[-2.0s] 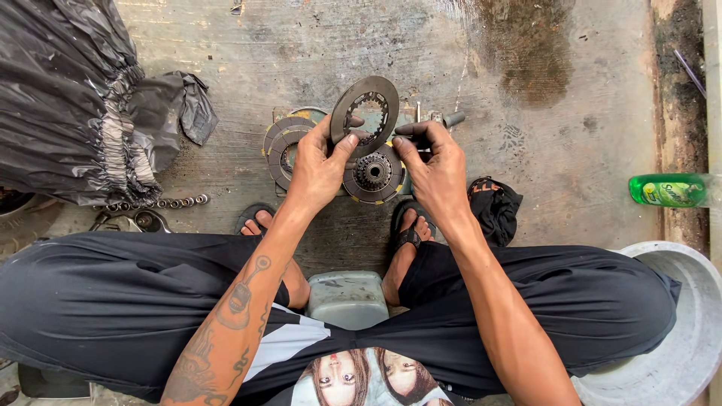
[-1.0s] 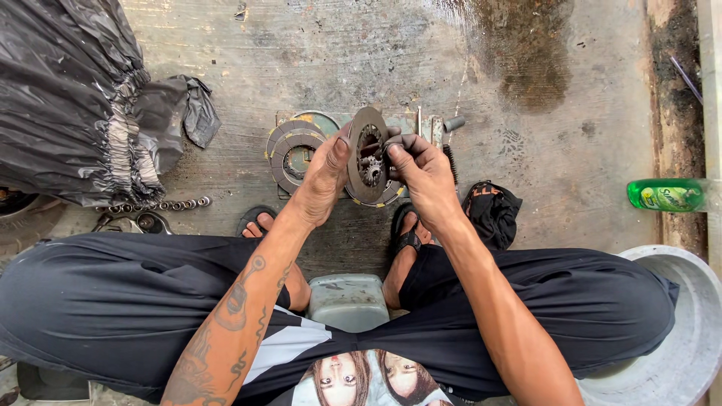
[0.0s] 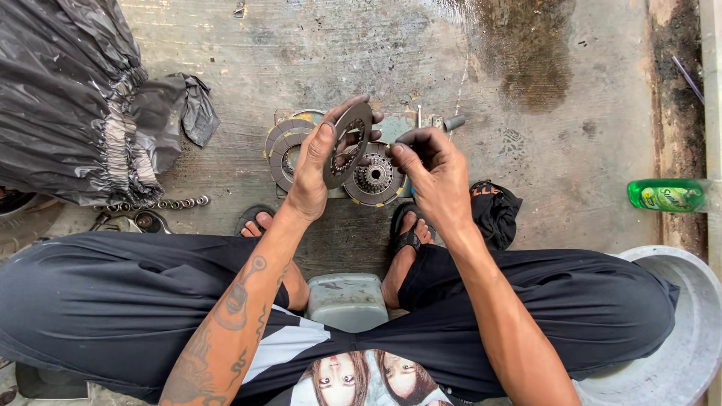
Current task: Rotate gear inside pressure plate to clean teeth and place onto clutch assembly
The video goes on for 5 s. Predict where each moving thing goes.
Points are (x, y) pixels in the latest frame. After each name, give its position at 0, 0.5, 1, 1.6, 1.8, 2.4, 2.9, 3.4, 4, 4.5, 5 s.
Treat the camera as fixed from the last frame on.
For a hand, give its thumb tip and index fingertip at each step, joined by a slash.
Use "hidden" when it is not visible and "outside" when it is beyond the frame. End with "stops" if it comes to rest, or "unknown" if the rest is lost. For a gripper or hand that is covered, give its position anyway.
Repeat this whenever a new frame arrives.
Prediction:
small gray sandpaper piece: (389, 151) (374, 159) (370, 156) (371, 162) (370, 160) (370, 159) (370, 161) (370, 157) (372, 156) (371, 163) (356, 164)
left hand: (328, 128)/(363, 97) (332, 128)/(365, 99) (336, 129)/(366, 102) (333, 128)/(365, 101) (330, 128)/(363, 101) (333, 129)/(365, 100) (332, 127)/(364, 100) (330, 128)/(363, 103) (344, 135)/(359, 94) (357, 141)/(367, 99) (331, 131)/(362, 100)
right hand: (396, 145)/(402, 134) (378, 160)/(380, 142) (377, 163)/(377, 150) (381, 159)/(378, 152) (378, 159)/(380, 154) (377, 156)/(379, 138) (376, 158)/(378, 140) (377, 157)/(377, 151) (375, 158)/(375, 143) (379, 157)/(379, 153) (360, 170)/(357, 162)

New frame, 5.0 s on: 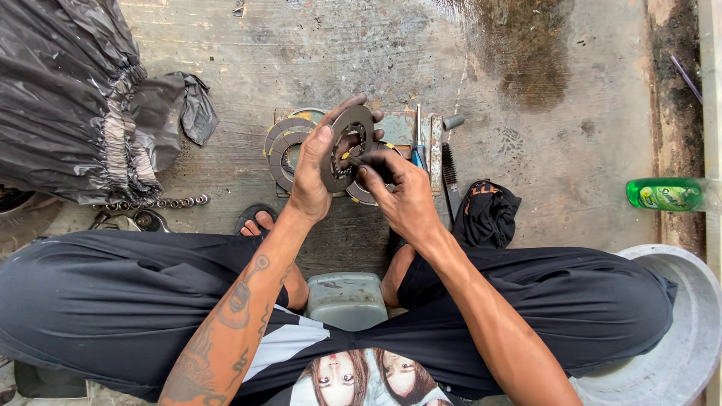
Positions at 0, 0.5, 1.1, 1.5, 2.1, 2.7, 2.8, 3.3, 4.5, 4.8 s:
toothed steel clutch plate: (347, 149) (359, 148) (368, 149) (358, 153) (357, 152) (353, 151) (354, 151) (364, 150) stops
left hand: (330, 129)/(361, 99) (349, 144)/(373, 110) (356, 147)/(380, 116) (348, 145)/(376, 112) (345, 145)/(374, 111) (338, 140)/(367, 108) (338, 137)/(366, 106) (346, 146)/(375, 110) (356, 150)/(382, 116) (360, 152)/(384, 115)

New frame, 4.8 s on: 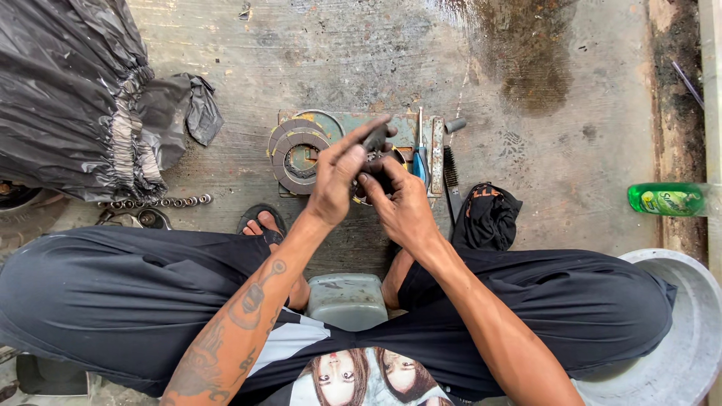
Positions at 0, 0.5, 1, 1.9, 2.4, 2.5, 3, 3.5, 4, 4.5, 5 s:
toothed steel clutch plate: (370, 149) (369, 151) (357, 151) (353, 150) (358, 156) (357, 158) (358, 155) (367, 151) (356, 154) (361, 153) (354, 148)
small gray sandpaper piece: hidden hidden hidden hidden (380, 161) (378, 162) (366, 163) hidden hidden hidden hidden
left hand: (362, 151)/(386, 115) (351, 146)/(380, 111) (350, 144)/(375, 106) (340, 141)/(367, 100) (333, 144)/(370, 101) (327, 131)/(372, 101) (341, 140)/(371, 104) (352, 147)/(380, 109) (339, 144)/(372, 105) (347, 145)/(376, 110) (335, 140)/(366, 99)
right hand: (362, 175)/(357, 173) (359, 174)/(355, 172) (360, 176)/(354, 171) (366, 173)/(361, 170) (384, 162)/(380, 160) (383, 162)/(380, 160) (375, 165)/(372, 161) (363, 174)/(358, 172) (361, 175)/(354, 174) (359, 175)/(355, 174) (356, 181)/(351, 180)

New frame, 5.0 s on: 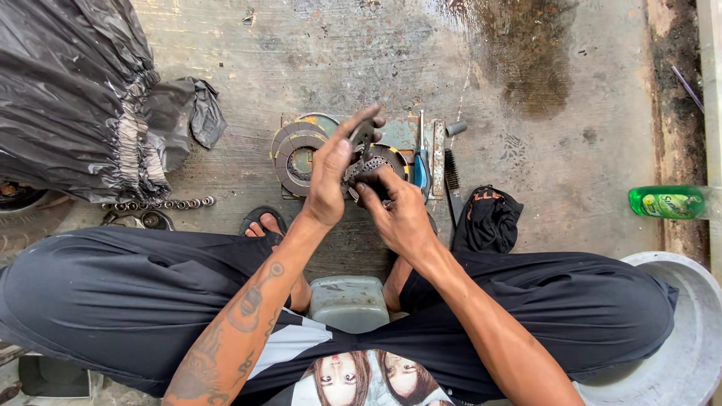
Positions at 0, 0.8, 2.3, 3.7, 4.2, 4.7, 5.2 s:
toothed steel clutch plate: (358, 150) (360, 164) (359, 155) (343, 150) (358, 159) (360, 157) (363, 154)
left hand: (338, 141)/(369, 102) (331, 134)/(380, 108) (348, 140)/(378, 113) (315, 128)/(347, 94) (330, 133)/(375, 107) (343, 139)/(375, 110) (353, 149)/(382, 117)
right hand: (359, 182)/(354, 182) (386, 164)/(382, 163) (358, 185)/(355, 182) (389, 164)/(382, 164) (386, 164)/(383, 164) (369, 175)/(364, 169) (364, 179)/(361, 178)

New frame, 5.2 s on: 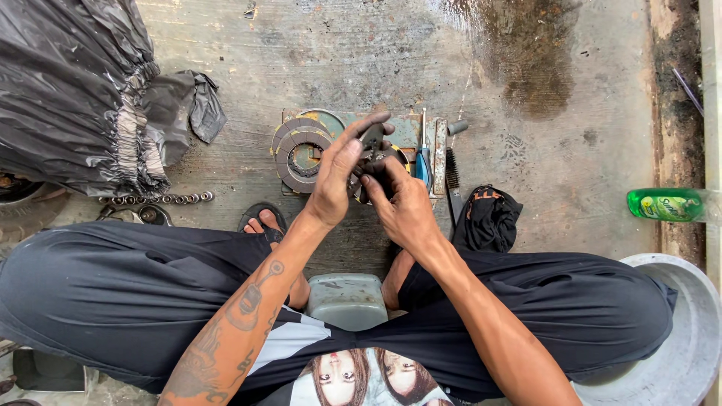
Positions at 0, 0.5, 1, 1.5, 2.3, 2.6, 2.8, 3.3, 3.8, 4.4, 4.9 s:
toothed steel clutch plate: (367, 151) (370, 152) (356, 152) (343, 145) (358, 156) (347, 150) (347, 151) (359, 158) (361, 159) (355, 154) (355, 156)
small gray sandpaper piece: hidden hidden hidden (385, 160) (381, 161) (382, 158) (383, 157) (364, 170) (357, 175) (368, 168) (376, 166)
left hand: (358, 146)/(387, 114) (353, 144)/(385, 112) (346, 136)/(376, 103) (320, 121)/(348, 87) (337, 130)/(379, 99) (322, 117)/(367, 96) (327, 120)/(365, 97) (346, 134)/(380, 107) (352, 137)/(385, 115) (342, 127)/(375, 103) (342, 127)/(373, 104)
right hand: (367, 177)/(364, 175) (367, 176)/(363, 175) (365, 177)/(360, 176) (398, 162)/(391, 159) (387, 163)/(384, 163) (387, 164)/(387, 162) (388, 160)/(384, 156) (367, 174)/(363, 171) (362, 182)/(358, 174) (377, 166)/(371, 165) (381, 168)/(385, 147)

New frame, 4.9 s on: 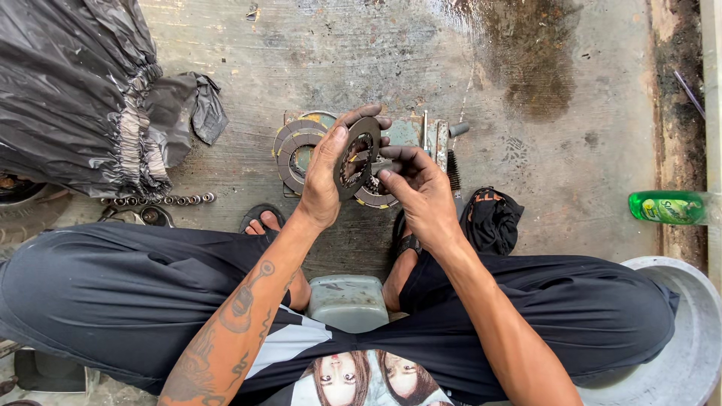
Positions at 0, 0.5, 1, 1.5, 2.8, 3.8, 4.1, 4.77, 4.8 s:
toothed steel clutch plate: (357, 158) (358, 159) (364, 158) (374, 154) (356, 155) (370, 157) (336, 141) (354, 154) (357, 156)
left hand: (344, 129)/(375, 106) (346, 132)/(376, 109) (348, 137)/(380, 112) (369, 151)/(396, 122) (333, 132)/(377, 105) (359, 147)/(392, 117) (304, 116)/(345, 84) (324, 133)/(367, 100) (329, 136)/(370, 102)
right hand: (383, 170)/(387, 149) (382, 169)/(383, 160) (371, 176)/(369, 169) (365, 181)/(361, 183) (391, 168)/(386, 166) (371, 179)/(365, 177) (385, 178)/(378, 168) (376, 180)/(374, 165) (376, 180)/(374, 167)

